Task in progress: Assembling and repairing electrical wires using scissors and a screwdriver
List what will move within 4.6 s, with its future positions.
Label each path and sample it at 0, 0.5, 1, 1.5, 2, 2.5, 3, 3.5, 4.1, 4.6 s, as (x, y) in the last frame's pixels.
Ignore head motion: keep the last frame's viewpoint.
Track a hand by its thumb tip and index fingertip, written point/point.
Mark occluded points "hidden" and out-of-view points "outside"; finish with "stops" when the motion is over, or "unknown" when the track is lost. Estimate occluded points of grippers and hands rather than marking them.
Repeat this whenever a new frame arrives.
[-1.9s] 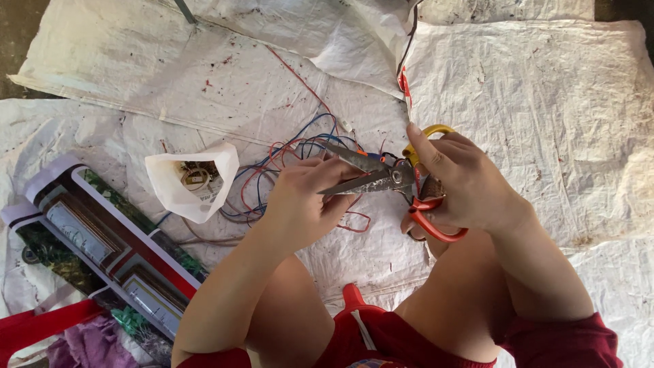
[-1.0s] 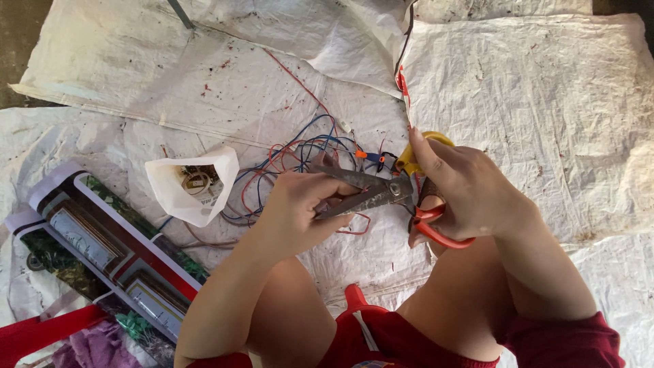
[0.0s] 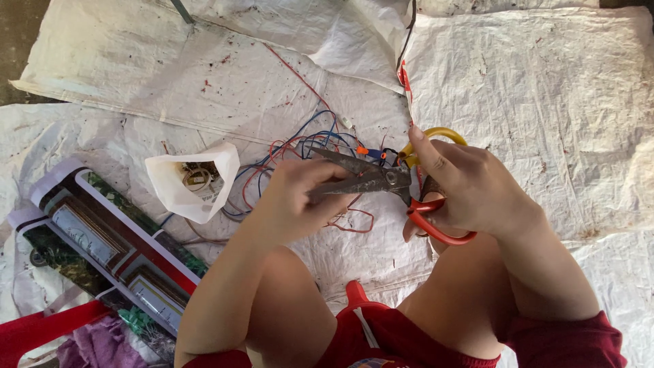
scissors with red and yellow handles: (396, 180) (400, 186) (399, 190) (397, 184) (394, 177) (394, 185) (392, 189) stops
red electrical wire: (355, 217) (351, 202) (345, 209) (347, 211) (345, 207) (345, 213) (345, 210) (347, 216) (344, 213) (346, 208)
left hand: (352, 188)/(354, 190) (379, 207)/(347, 190) (377, 192)/(330, 195) (376, 185)/(337, 195) (374, 179)/(337, 184) (370, 190)/(334, 181) (358, 193)/(338, 165) (371, 201)/(348, 177) (368, 201)/(345, 174) (376, 201)/(350, 176)
right hand: (407, 208)/(409, 123) (431, 238)/(386, 142) (420, 232)/(378, 155) (417, 217)/(387, 140) (395, 242)/(396, 127) (383, 250)/(402, 134) (388, 262)/(394, 142) (382, 264)/(403, 147) (384, 251)/(407, 146) (395, 271)/(394, 144)

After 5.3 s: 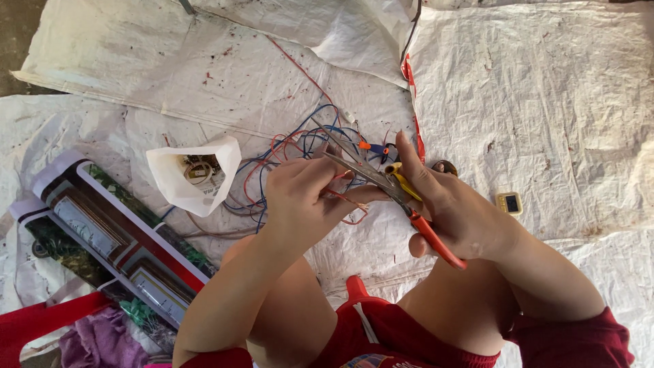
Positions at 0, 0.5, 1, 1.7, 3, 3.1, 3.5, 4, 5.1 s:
scissors with red and yellow handles: (393, 189) (396, 188) (397, 171) (408, 128) (458, 97) (445, 96) (422, 157) (408, 159) (415, 163)
red electrical wire: (349, 202) (350, 203) (347, 205) (340, 209) (296, 121) (294, 132) (293, 157) (319, 144) (319, 144)
left hand: (381, 199)/(342, 182) (380, 195)/(345, 187) (374, 165)/(330, 180) (345, 132)/(310, 149) (154, 61)/(189, 57) (167, 70)/(197, 69) (239, 123)/(247, 142) (252, 157)/(255, 162) (313, 218)/(316, 217)
right hand: (410, 260)/(399, 139) (402, 265)/(398, 136) (389, 220)/(402, 117) (420, 151)/(418, 86) (421, 94)/(466, 45) (408, 97)/(448, 39) (417, 174)/(428, 134) (408, 179)/(419, 153) (422, 195)/(425, 175)

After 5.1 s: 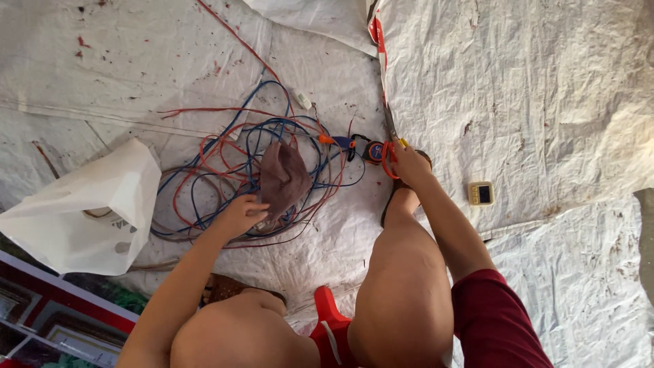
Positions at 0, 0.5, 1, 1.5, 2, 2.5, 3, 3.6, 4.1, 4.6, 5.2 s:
scissors with red and yellow handles: (392, 138) (397, 136) (425, 143) stops
brown cloth rag: (283, 180) (288, 183) (269, 177) (278, 189) (253, 179) stops
blue and orange screwdriver: (332, 140) (332, 140) (366, 141) (422, 128) (493, 139) (484, 143) (485, 158) outside hidden hidden hidden
white inline cord switch: (302, 100) (302, 100) (302, 100) (302, 100) (302, 100) (342, 86) (351, 83) (326, 184) hidden hidden hidden
left hand: (264, 212)/(268, 206) (265, 197)/(260, 198) (217, 174)/(223, 176) (299, 183)/(289, 170) (327, 107)/(335, 92) (315, 101)/(315, 88) (322, 97)/(309, 94) (253, 113)/(253, 92) outside outside outside
right hand: (393, 165)/(397, 138) (389, 158)/(399, 144) (363, 149)/(360, 136) (418, 131)/(418, 124) (479, 157)/(476, 157) (497, 159)/(475, 164) (484, 158)/(467, 164) outside outside outside outside

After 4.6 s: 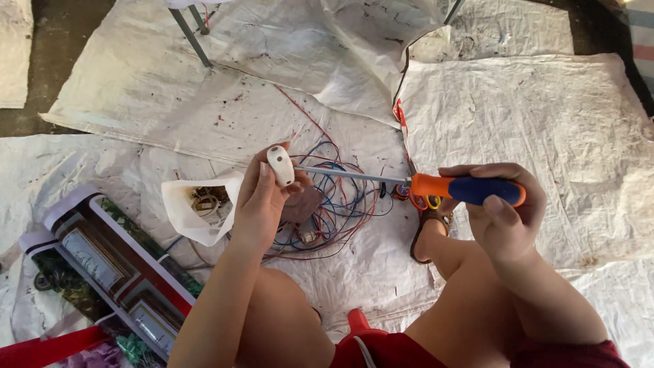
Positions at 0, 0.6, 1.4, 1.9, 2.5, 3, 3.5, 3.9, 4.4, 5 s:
blue and orange screwdriver: (429, 186) (424, 183) (450, 149) (428, 153) (454, 226) (436, 222) (438, 219) (438, 221) (429, 224) (445, 242)
white inline cord switch: (281, 166) (279, 157) (268, 172) hidden hidden hidden hidden (249, 197) (354, 180) (355, 175)
left hand: (266, 165)/(286, 144) (266, 161)/(287, 143) (240, 174)/(264, 164) unknown
right hand: (487, 204)/(476, 175) (482, 204)/(476, 176) (469, 138)/(475, 116) (427, 167)/(433, 157) (429, 239)/(427, 235) (417, 234)/(416, 233) (420, 231)/(419, 232) (410, 224)/(412, 215) (408, 217)/(418, 212) (417, 238)/(423, 230)

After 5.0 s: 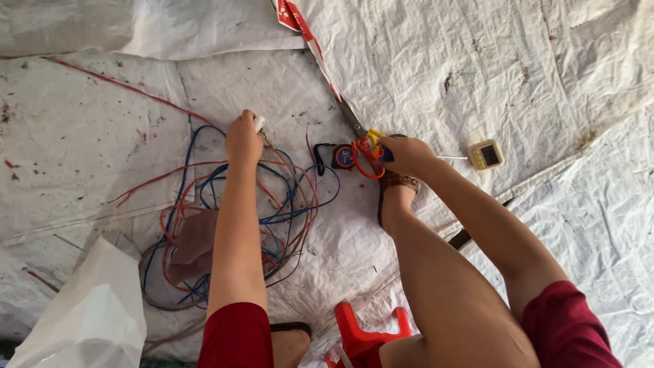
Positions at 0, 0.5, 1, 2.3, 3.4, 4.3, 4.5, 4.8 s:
blue and orange screwdriver: (414, 155) (412, 157) (411, 151) outside outside outside outside outside
white inline cord switch: (259, 123) (261, 123) (260, 121) outside outside outside outside outside
left hand: (256, 133)/(252, 123) (256, 133)/(254, 123) (259, 130)/(255, 119) outside outside outside outside outside
right hand: (379, 165)/(382, 147) (380, 163)/(381, 144) (381, 158)/(382, 141) outside outside outside outside outside

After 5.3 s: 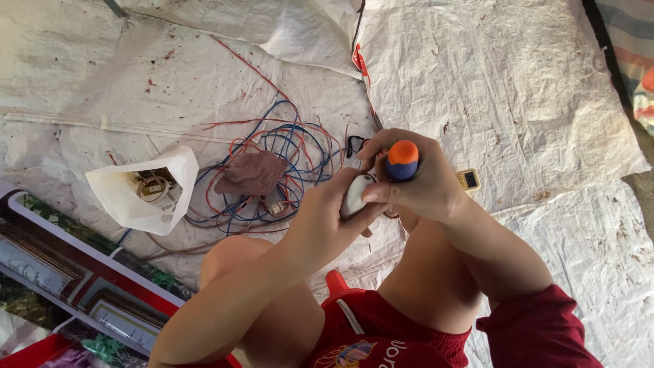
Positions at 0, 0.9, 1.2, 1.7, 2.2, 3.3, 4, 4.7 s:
blue and orange screwdriver: (400, 165) (414, 155) (412, 153) (420, 152) (422, 154) (499, 202) (498, 199) (496, 197)
white inline cord switch: (357, 195) (355, 198) (336, 198) (337, 196) (331, 197) (334, 178) (342, 183) (340, 177)
left hand: (385, 202)/(373, 191) (369, 209)/(373, 217) (343, 188)/(358, 204) (331, 182)/(356, 197) (331, 178)/(349, 203) (312, 162)/(349, 174) (327, 167)/(357, 179) (344, 179)/(355, 182)
right hand: (362, 198)/(367, 160) (396, 182)/(375, 136) (391, 169)/(375, 137) (396, 163)/(380, 137) (398, 164)/(383, 141) (641, 238)/(599, 241) (630, 237)/(595, 236) (634, 238)/(592, 235)

